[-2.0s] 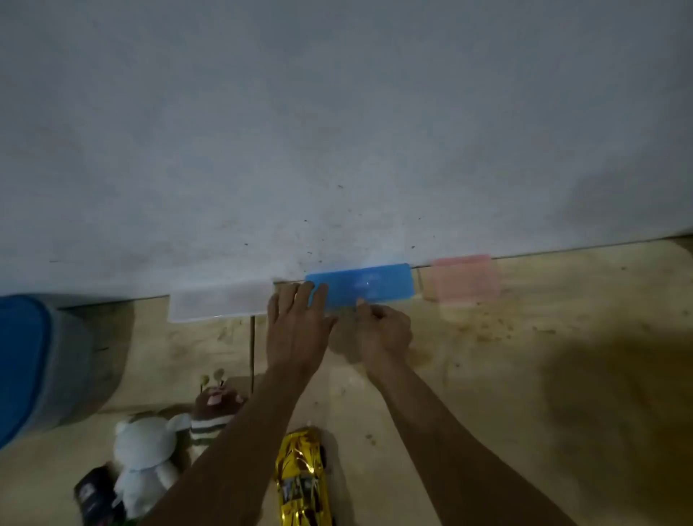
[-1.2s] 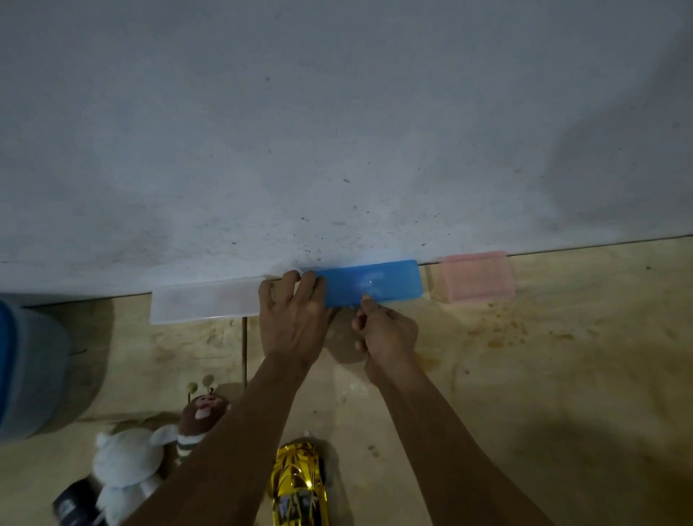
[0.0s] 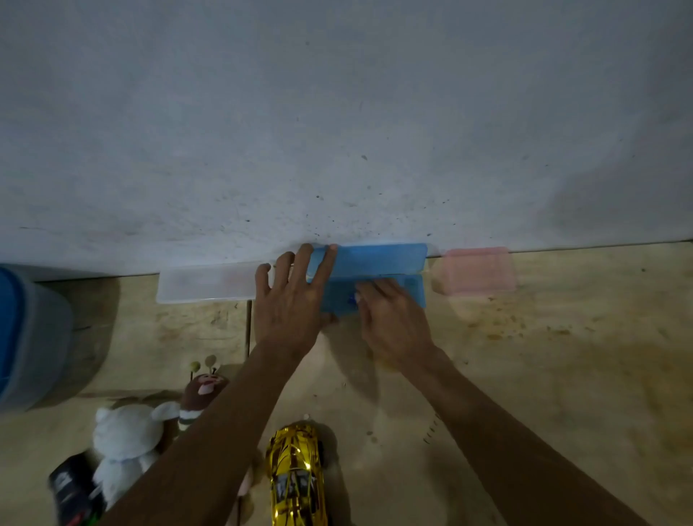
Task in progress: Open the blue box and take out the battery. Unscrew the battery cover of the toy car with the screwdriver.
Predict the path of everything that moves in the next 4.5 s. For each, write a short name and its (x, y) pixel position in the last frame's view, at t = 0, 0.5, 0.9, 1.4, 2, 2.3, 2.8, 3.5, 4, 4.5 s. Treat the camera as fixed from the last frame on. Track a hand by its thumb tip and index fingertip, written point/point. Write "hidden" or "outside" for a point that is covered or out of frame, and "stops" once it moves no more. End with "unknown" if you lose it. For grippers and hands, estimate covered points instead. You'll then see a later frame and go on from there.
left hand: (333, 317)/(322, 246) (330, 313)/(322, 246) (329, 315)/(325, 245) (334, 317)/(325, 246) (334, 319)/(326, 246) (332, 316)/(323, 247) (334, 303)/(323, 283) (312, 305)/(303, 273) (184, 306)/(171, 275) (189, 305)/(171, 271)
right hand: (366, 297)/(365, 295) (349, 296)/(365, 299) (358, 274)/(374, 284) (379, 335)/(379, 328) (363, 331)/(374, 329) (383, 297)/(399, 269) (395, 301)/(400, 282) (374, 299)/(376, 278) (210, 288)/(205, 309) (195, 281)/(192, 305)

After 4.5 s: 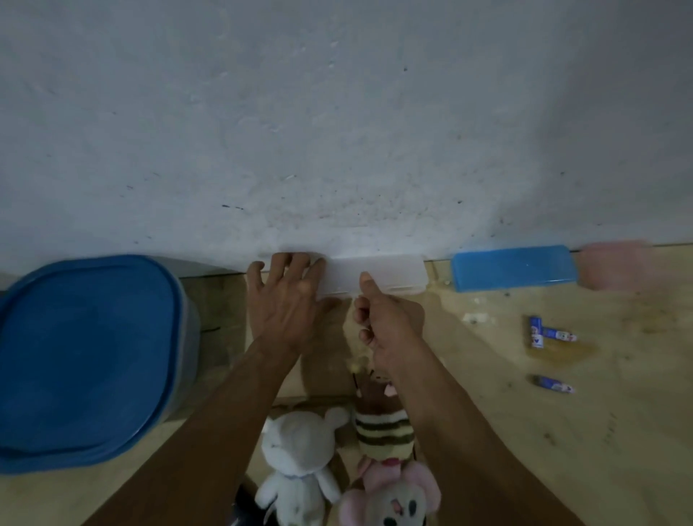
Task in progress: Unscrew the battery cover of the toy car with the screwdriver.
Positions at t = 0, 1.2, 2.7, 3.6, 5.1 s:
gold toy car: (476, 500) (476, 500) (470, 477) outside hidden
red and clear screwdriver: hidden (341, 292) outside hidden hidden
left hand: (333, 301)/(312, 265) (332, 313)/(303, 244) outside/(520, 461) outside unknown
right hand: (359, 272)/(357, 298) (345, 283)/(349, 283) outside unknown

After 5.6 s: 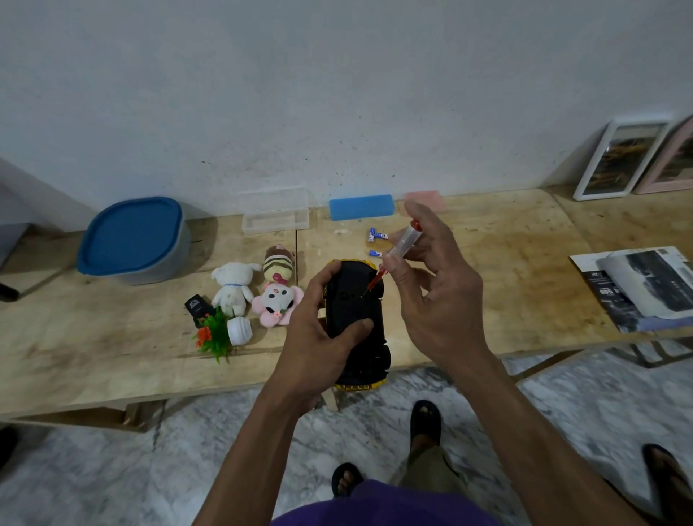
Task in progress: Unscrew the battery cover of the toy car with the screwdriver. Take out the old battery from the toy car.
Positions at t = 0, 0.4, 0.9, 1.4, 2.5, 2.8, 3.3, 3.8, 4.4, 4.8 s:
gold toy car: (356, 324) (357, 328) (357, 323) (353, 317) (337, 313) (340, 311) (347, 281) (351, 270) (352, 263) (361, 263)
red and clear screwdriver: (394, 255) (389, 253) (389, 247) (384, 238) (362, 282) (377, 276) (423, 237) (409, 271) (423, 270) (419, 270)
black battery cover: (356, 319) (356, 322) (356, 318) (352, 312) (337, 309) (339, 306) (389, 255) (397, 286) stops
blue AA battery: hidden hidden hidden hidden hidden hidden (344, 270) (348, 261) (349, 254) (357, 255)
blue AA battery: hidden hidden hidden hidden hidden hidden (346, 278) (350, 268) (351, 260) (360, 261)
blue AA battery: hidden hidden hidden hidden hidden hidden (348, 287) (353, 274) (353, 267) (362, 267)
left hand: (368, 324)/(344, 263) (373, 334)/(346, 266) (376, 331)/(345, 260) (373, 333)/(340, 255) (359, 346)/(324, 256) (362, 343)/(328, 257) (365, 303)/(334, 243) (370, 287)/(336, 242) (369, 278)/(338, 235) (378, 280)/(347, 237)
right hand: (392, 253)/(415, 203) (379, 252)/(401, 195) (376, 246)/(398, 187) (366, 240)/(389, 181) (346, 291)/(328, 280) (351, 284)/(347, 277) (402, 243)/(401, 242) (403, 276)/(407, 280) (426, 276)/(422, 271) (422, 270)/(427, 278)

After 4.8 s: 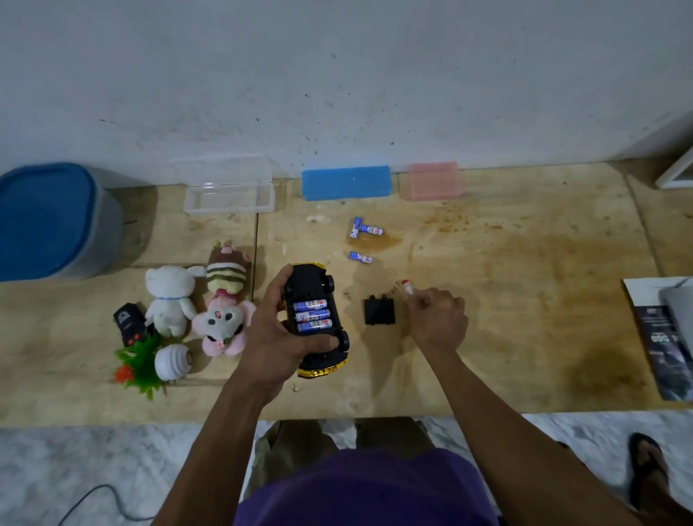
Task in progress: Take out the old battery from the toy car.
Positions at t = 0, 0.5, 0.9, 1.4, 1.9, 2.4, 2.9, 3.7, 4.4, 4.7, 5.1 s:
gold toy car: (314, 319) (318, 304) (293, 305) (263, 337) (254, 327) (264, 321) (264, 327) (246, 319) (253, 324) (257, 330) (257, 350)
red and clear screwdriver: (409, 290) (414, 301) (418, 310) stops
blue AA battery: (310, 305) (311, 293) (276, 299) (220, 340) hidden hidden hidden hidden (287, 362) (275, 363) (312, 369)
blue AA battery: (313, 316) (312, 305) (274, 315) (231, 351) (205, 340) (207, 341) (208, 341) hidden hidden hidden (317, 378)
blue AA battery: (315, 325) (315, 317) (276, 328) (232, 366) (211, 355) (223, 349) (227, 354) (214, 349) (225, 349) (214, 359) (322, 352)
left hand: (334, 350)/(299, 270) (335, 345)/(297, 252) (304, 356)/(257, 250) (250, 402)/(222, 289) (235, 393)/(205, 276) (248, 387)/(219, 267) (245, 393)/(221, 270) (231, 398)/(194, 270) (237, 394)/(204, 280) (246, 399)/(213, 286) (246, 416)/(226, 304)
right hand: (412, 293)/(418, 302) (336, 294)/(327, 288) (307, 293)/(297, 290) (230, 324)/(248, 325) (199, 335)/(200, 335) (204, 330)/(200, 338) (199, 342)/(208, 341) (249, 341)/(235, 348) (253, 339)/(243, 346) (228, 342)/(237, 348) (312, 315)/(299, 326)

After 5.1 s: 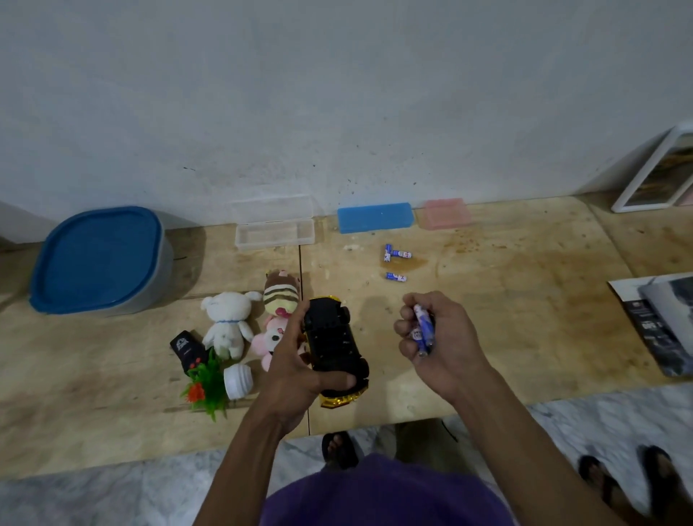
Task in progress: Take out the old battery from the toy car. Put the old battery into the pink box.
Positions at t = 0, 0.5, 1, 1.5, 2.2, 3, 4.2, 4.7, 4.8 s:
gold toy car: (335, 351) (366, 322) (354, 327) (346, 317) stops
blue AA battery: (418, 337) (447, 345) (446, 341) hidden hidden (467, 213) (444, 208) stops
blue AA battery: (423, 344) hidden hidden hidden hidden (464, 217) (442, 223) stops
blue AA battery: (424, 322) hidden hidden hidden hidden (461, 205) (444, 219) stops
left hand: (355, 394)/(318, 304) (392, 346)/(358, 283) (369, 355)/(344, 287) (400, 275)/(385, 250) (436, 231)/(427, 214) (443, 223)/(438, 182) (445, 227)/(433, 216) (435, 223)/(434, 206) (425, 229)/(422, 211)
right hand: (410, 296)/(405, 302) (445, 275)/(448, 294) (448, 274)/(430, 296) (501, 246)/(494, 262) (453, 215)/(457, 227) (470, 189)/(467, 192) (465, 229)/(466, 214) (470, 222)/(464, 210) (468, 221)/(465, 208)

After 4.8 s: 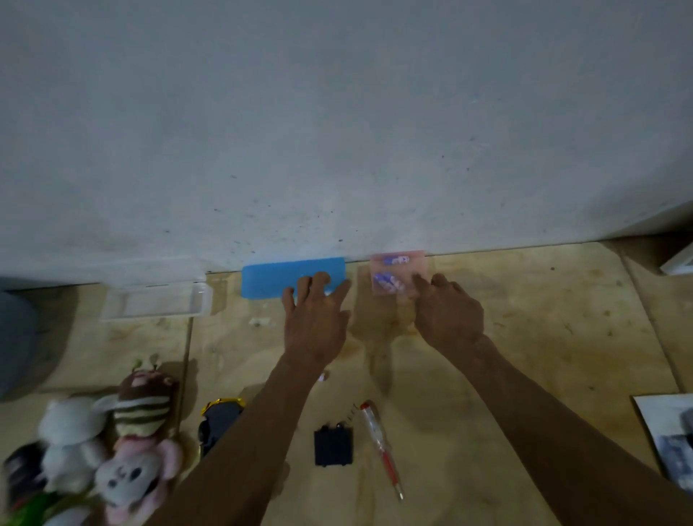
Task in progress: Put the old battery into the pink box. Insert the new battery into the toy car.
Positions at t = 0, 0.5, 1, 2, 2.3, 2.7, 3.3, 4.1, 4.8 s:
gold toy car: (221, 428) (221, 428) (234, 454) outside outside outside outside outside outside
blue AA battery: (302, 334) (302, 334) (304, 391) outside outside outside outside outside outside
blue AA battery: (301, 372) (301, 372) (298, 365) outside outside outside outside outside outside
left hand: (347, 308)/(347, 278) (242, 444)/(202, 400) (249, 462)/(204, 406) outside/(161, 518) outside outside outside outside outside
right hand: (415, 296)/(415, 271) (274, 375)/(286, 328) (279, 364)/(306, 348) (300, 521)/outside outside outside outside outside outside

